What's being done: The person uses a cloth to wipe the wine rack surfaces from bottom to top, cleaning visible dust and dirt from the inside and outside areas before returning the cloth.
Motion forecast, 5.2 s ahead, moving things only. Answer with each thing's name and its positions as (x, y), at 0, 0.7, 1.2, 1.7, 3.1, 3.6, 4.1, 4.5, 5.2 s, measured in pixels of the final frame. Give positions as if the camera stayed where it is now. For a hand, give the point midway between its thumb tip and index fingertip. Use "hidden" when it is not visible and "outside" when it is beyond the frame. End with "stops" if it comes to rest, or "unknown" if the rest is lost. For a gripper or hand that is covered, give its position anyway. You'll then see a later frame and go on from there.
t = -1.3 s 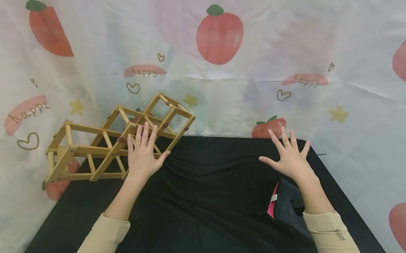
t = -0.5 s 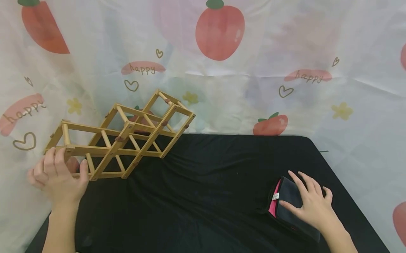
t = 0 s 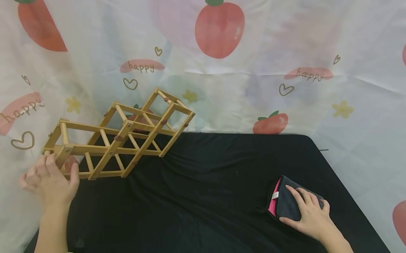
wooden lattice wine rack: (119, 137) (119, 137) (119, 137) (119, 137) (136, 135) (146, 134) (147, 135) (147, 137) (158, 137)
left hand: (71, 160) (68, 161) (68, 159) (67, 159) (84, 151) (95, 147) (97, 151) (101, 157) (105, 153)
right hand: (288, 200) (287, 208) (289, 207) stops

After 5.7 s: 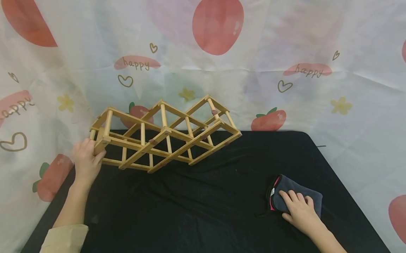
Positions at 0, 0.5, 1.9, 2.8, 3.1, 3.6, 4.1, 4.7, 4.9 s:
wooden lattice wine rack: (162, 135) (169, 136) stops
dark gray cloth with pink lining: (294, 196) (295, 196) (278, 160) (253, 148) (246, 146) (240, 141) (237, 141) (234, 143) (230, 146)
right hand: (287, 202) (287, 203) (283, 166) (256, 154) (249, 151) (241, 147) (237, 145) (234, 146) (230, 149)

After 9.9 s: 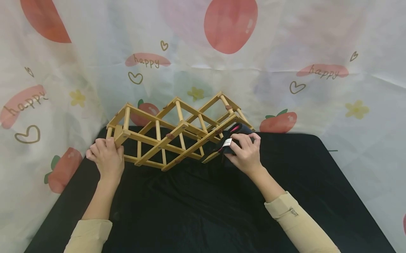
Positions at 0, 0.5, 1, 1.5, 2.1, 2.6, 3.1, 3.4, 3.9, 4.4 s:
dark gray cloth with pink lining: (237, 139) (230, 134) (229, 134) (229, 135) (221, 143) (226, 138) (225, 139) (220, 144) (237, 130) (217, 146)
right hand: (234, 144) (224, 139) (221, 139) (220, 139) (214, 147) (220, 141) (219, 144) (213, 149) (229, 134) (209, 151)

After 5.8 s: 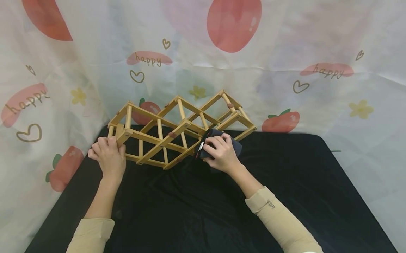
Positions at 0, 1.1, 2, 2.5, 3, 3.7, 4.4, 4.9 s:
dark gray cloth with pink lining: (219, 145) (189, 133) (188, 135) (177, 145) (176, 146) (181, 147) (167, 157) (188, 138)
right hand: (211, 150) (173, 142) (170, 142) (161, 153) (160, 154) (166, 158) (152, 168) (174, 147)

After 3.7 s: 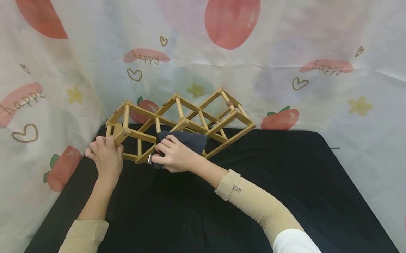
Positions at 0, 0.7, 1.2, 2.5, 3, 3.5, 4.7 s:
dark gray cloth with pink lining: (180, 146) (166, 156) (187, 136) (192, 158) (191, 157) (190, 156) (186, 161)
right hand: (164, 157) (150, 167) (172, 146) (181, 169) (179, 166) (177, 164) (171, 170)

